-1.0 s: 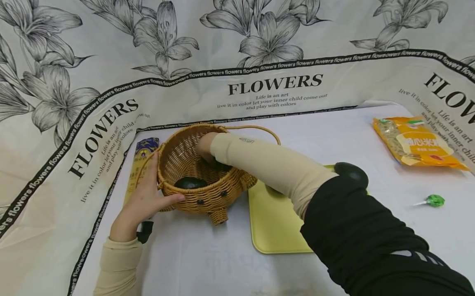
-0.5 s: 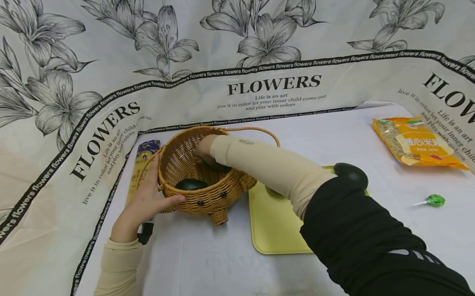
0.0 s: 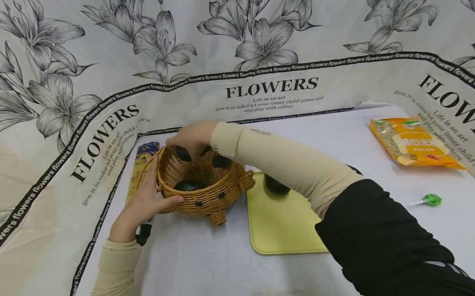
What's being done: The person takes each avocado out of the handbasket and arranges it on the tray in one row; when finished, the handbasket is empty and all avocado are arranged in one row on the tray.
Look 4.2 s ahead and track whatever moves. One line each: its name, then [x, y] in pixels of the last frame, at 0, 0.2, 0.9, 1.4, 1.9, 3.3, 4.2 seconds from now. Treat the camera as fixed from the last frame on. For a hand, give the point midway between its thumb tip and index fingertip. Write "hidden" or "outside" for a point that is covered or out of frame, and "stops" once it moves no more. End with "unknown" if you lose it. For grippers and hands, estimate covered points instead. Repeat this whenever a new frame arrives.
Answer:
dark green avocado: [189, 152] [189, 142] [254, 171] [271, 211] [271, 218] [268, 219] [268, 222]
right hand: [194, 158] [199, 149] [262, 172] [277, 215] [277, 229] [278, 235] [261, 193]

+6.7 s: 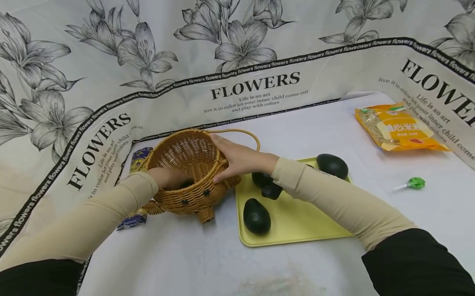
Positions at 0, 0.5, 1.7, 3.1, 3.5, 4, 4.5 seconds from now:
dark green avocado: [185, 183] [185, 181] [254, 198] [304, 208] [305, 212] [306, 210] [308, 208]
left hand: [201, 189] [197, 187] [269, 189] [320, 199] [320, 209] [314, 207] [248, 162]

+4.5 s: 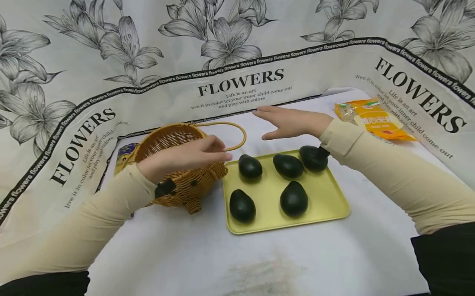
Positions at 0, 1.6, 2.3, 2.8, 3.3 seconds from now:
dark green avocado: hidden hidden [195, 145] [270, 156] [329, 182]

